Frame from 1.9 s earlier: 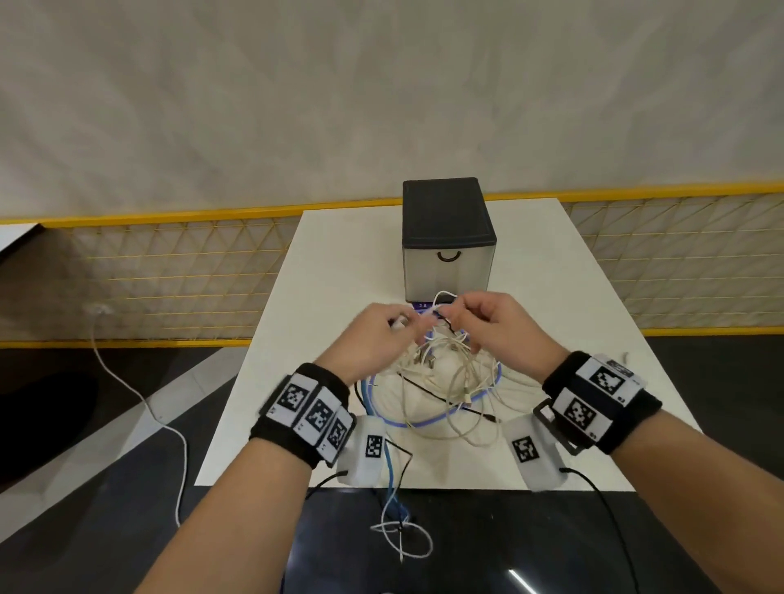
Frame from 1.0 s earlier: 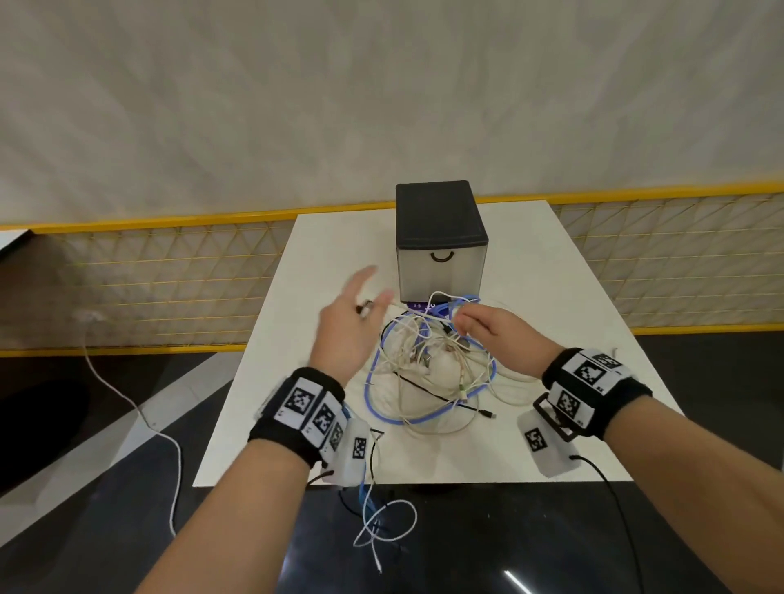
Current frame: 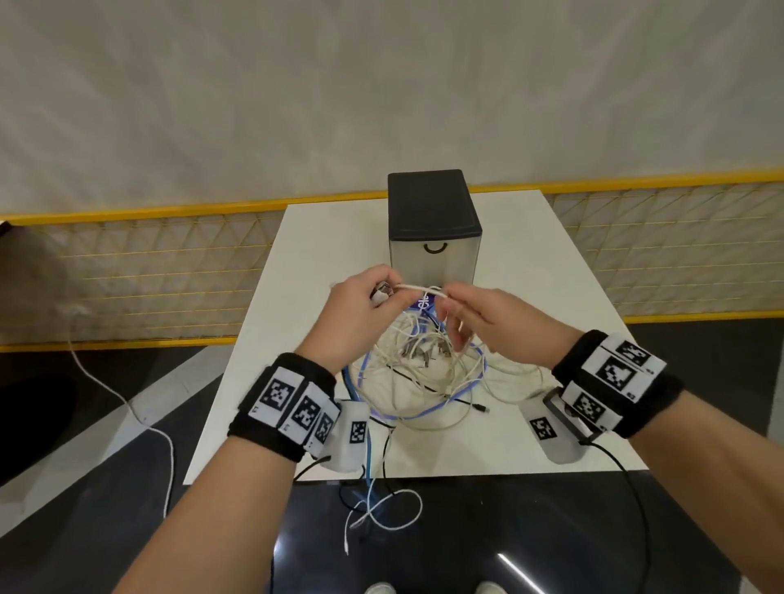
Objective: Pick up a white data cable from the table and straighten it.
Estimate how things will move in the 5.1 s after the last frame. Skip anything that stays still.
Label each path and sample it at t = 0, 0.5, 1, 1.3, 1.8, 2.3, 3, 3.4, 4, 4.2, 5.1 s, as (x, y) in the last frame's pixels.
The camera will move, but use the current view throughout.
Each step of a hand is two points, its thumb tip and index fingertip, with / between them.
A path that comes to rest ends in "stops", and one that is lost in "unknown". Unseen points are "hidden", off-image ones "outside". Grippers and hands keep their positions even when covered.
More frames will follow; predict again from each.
bundle of white, black and blue cables: (371, 453) (369, 435) (385, 472) (384, 482) (378, 486) (388, 508) (382, 478) (366, 482) (367, 460) (367, 455) (370, 396)
white data cable: (419, 289) (416, 469) hidden hidden hidden hidden hidden hidden hidden hidden hidden
white data cable: hidden hidden hidden hidden hidden hidden hidden hidden (430, 364) (429, 362) (384, 317)
left hand: (417, 288)/(402, 297) (409, 337)/(428, 320) (440, 384)/(463, 380) (412, 374)/(436, 374) (405, 370)/(430, 371) (416, 378)/(432, 377) (394, 362)/(413, 361) (364, 339)/(382, 333) (371, 332)/(384, 358) (377, 336)/(381, 342) (363, 260)/(369, 286)
right hand: (445, 301)/(442, 320) (425, 480)/(436, 491) (379, 512)/(362, 457) (402, 550)/(390, 522) (398, 578)/(385, 490) (365, 471)/(364, 471) (368, 481)/(373, 479) (440, 523)/(406, 455) (461, 380)/(441, 381) (442, 370)/(434, 370) (398, 331)/(392, 340)

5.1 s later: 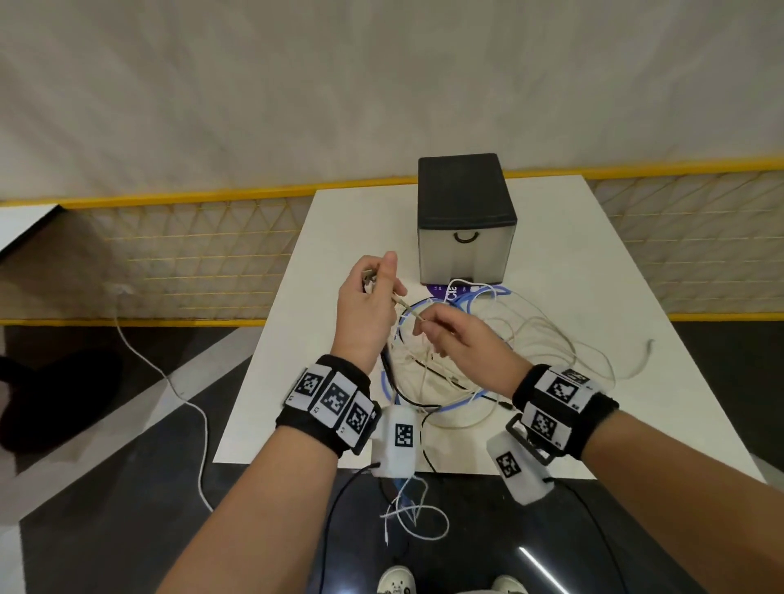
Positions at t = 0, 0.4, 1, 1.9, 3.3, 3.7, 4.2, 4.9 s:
bundle of white, black and blue cables: (393, 392) (378, 364) (372, 457) (375, 478) (374, 460) (370, 445) (369, 472) (360, 493)
white data cable: (410, 311) (408, 319) (404, 268) (417, 286) (414, 278) (404, 257) (400, 196) (410, 423)
left hand: (390, 251)/(395, 279) (384, 230)/(380, 240) (368, 249)/(352, 224) (430, 282)/(417, 292) (396, 251)/(400, 255) (360, 218)/(365, 222) (352, 257)/(361, 261) (406, 372)/(406, 383)
right hand: (424, 325)/(417, 335) (434, 312)/(436, 326) (441, 284)/(438, 303) (425, 285)/(421, 298) (439, 313)/(444, 263) (471, 309)/(456, 315) (443, 257)/(436, 264) (421, 441)/(415, 454)

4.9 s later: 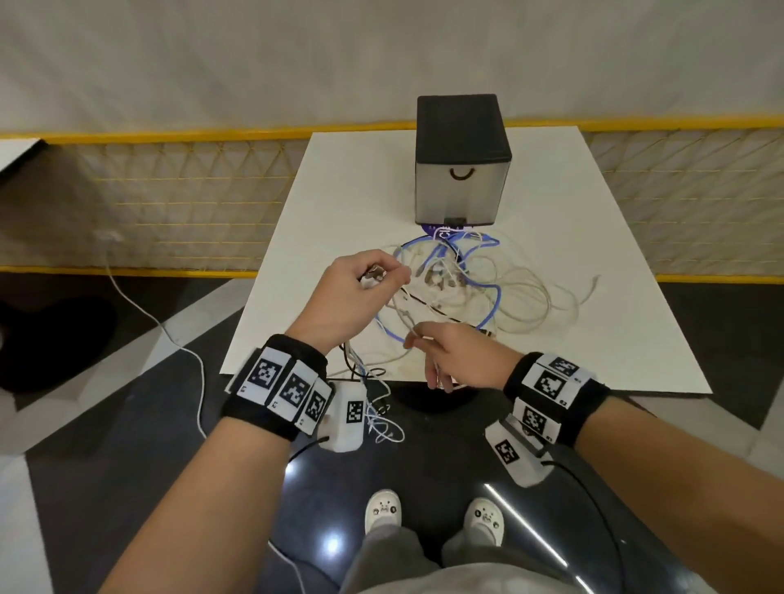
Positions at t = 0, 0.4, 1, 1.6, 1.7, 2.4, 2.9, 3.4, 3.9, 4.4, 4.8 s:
bundle of white, black and blue cables: (361, 370) (372, 397) (376, 416) (387, 369) (390, 380) (388, 394) (377, 348) (405, 422) (395, 399) (386, 307) (377, 275)
white data cable: (405, 318) (425, 314) (427, 401) hidden hidden hidden hidden hidden hidden hidden hidden
white data cable: hidden hidden hidden hidden hidden (432, 305) (464, 264) (457, 186) (435, 262) (401, 206) (400, 242)
left hand: (404, 268)/(404, 279) (393, 257)/(400, 273) (429, 296)/(424, 311) (408, 226)/(393, 271) (387, 220)/(377, 265) (428, 292)/(431, 297) (365, 231)/(376, 240) (430, 277)/(424, 289) (433, 246)/(429, 269) (378, 194)/(381, 196) (349, 152)/(365, 177)
right hand: (415, 337)/(408, 350) (459, 320)/(432, 302) (436, 402)/(484, 422) (378, 383)/(372, 380) (403, 413)/(393, 380) (447, 299)/(437, 310) (484, 276)/(487, 292) (480, 191)/(470, 207) (445, 246)/(417, 209) (433, 226)/(411, 199) (433, 259)/(426, 276)

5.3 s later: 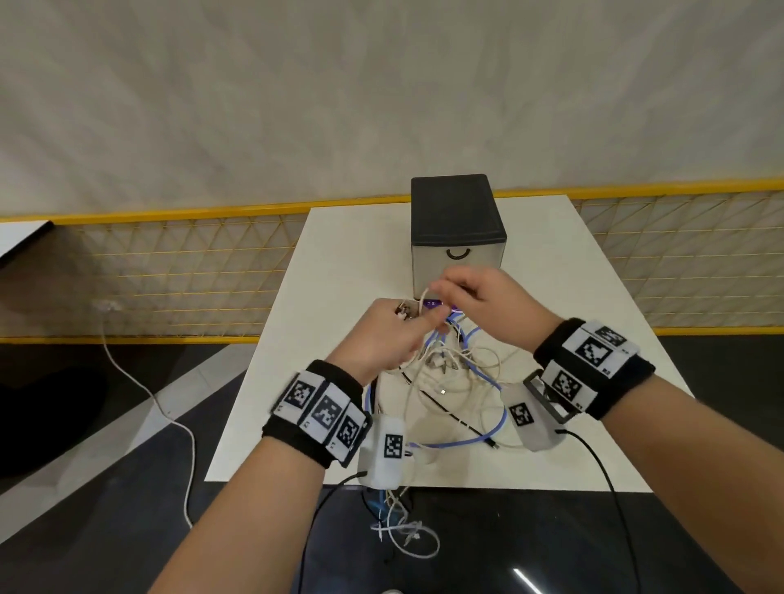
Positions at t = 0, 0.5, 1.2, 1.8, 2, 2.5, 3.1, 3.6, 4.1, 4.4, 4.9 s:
bundle of white, black and blue cables: (387, 500) (371, 522) (357, 527) (375, 506) (378, 502) (363, 491) (346, 560) (387, 546) (436, 526) (437, 529) (403, 485)
white data cable: (424, 298) (418, 322) (436, 325) (437, 307) (429, 276) (399, 232) (394, 521) hidden hidden hidden hidden
left hand: (443, 301)/(438, 323) (421, 307)/(411, 275) (438, 325)/(437, 313) (445, 307)/(439, 306) (393, 264)/(389, 288) (337, 273)/(344, 308) (414, 488)/(429, 467) (428, 407)/(440, 401) (400, 353)/(408, 400) (370, 355)/(398, 388) (413, 371)/(399, 354)
right hand: (435, 281)/(449, 305) (423, 317)/(425, 338) (439, 333)/(433, 349) (450, 309)/(451, 326) (474, 309)/(469, 323) (440, 320)/(443, 323) (504, 462)/(469, 458) (377, 482)/(366, 445) (385, 437)/(408, 467) (368, 423)/(383, 456) (371, 445)/(352, 399)

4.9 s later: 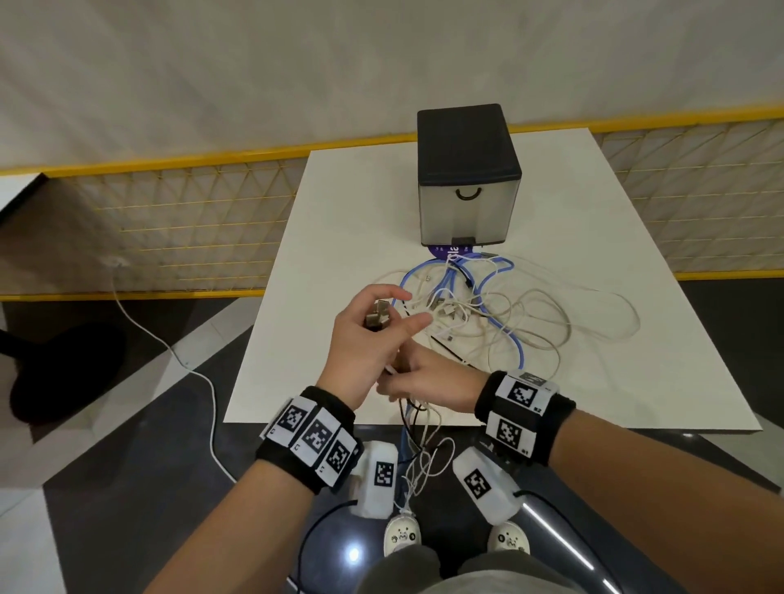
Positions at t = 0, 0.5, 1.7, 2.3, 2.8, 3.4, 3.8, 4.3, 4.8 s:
bundle of white, black and blue cables: (413, 423) (374, 403) (368, 335) (369, 331) (393, 425) (408, 427) (411, 432) (401, 426) (383, 354)
white data cable: hidden hidden (404, 318) (431, 321) (441, 268) (445, 224) (468, 200) (463, 181) (455, 160)
left hand: (422, 313)/(407, 297) (366, 289)/(370, 283) (330, 211)/(350, 231) (364, 217)/(373, 230) (373, 226)/(376, 245) (376, 206)/(379, 226) (437, 200)/(436, 217) (468, 203)/(462, 185) (377, 185)/(386, 217)
right hand: (381, 386)/(360, 342) (431, 397)/(427, 392) (451, 362)/(457, 383) (470, 349)/(487, 366) (507, 278)/(512, 301) (519, 237)/(515, 259) (496, 206)/(496, 225) (477, 183)/(478, 200) (532, 174)/(514, 190)

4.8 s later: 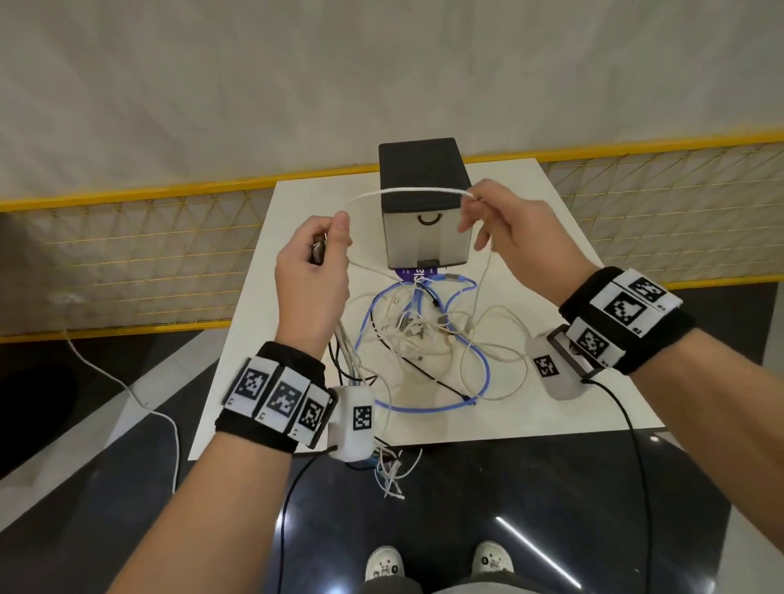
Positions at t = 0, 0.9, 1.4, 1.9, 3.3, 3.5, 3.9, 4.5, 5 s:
bundle of white, black and blue cables: (352, 374) (369, 501) (392, 482) (383, 441) (392, 344) (387, 336) (378, 304) (359, 345) (366, 444)
white data cable: (410, 190) (478, 490) hidden hidden hidden hidden hidden hidden hidden
white data cable: hidden (506, 358) (506, 358) (506, 358) (412, 297) (400, 297) (405, 288) (405, 221) (415, 236)
left hand: (340, 213)/(349, 243) (408, 360)/(417, 361) (396, 332)/(417, 341) (338, 310)/(351, 324) (420, 249)/(406, 265) (407, 242)/(408, 262) (320, 163)/(339, 181) (371, 212)/(372, 235) (422, 240)/(419, 251)
right hand: (480, 201)/(465, 216) (469, 434)/(458, 423) (413, 520)/(389, 461) (425, 446)/(400, 416) (427, 335)/(426, 341) (423, 341)/(412, 346) (433, 333)/(436, 353) (441, 242)/(445, 264) (433, 222)/(429, 239)

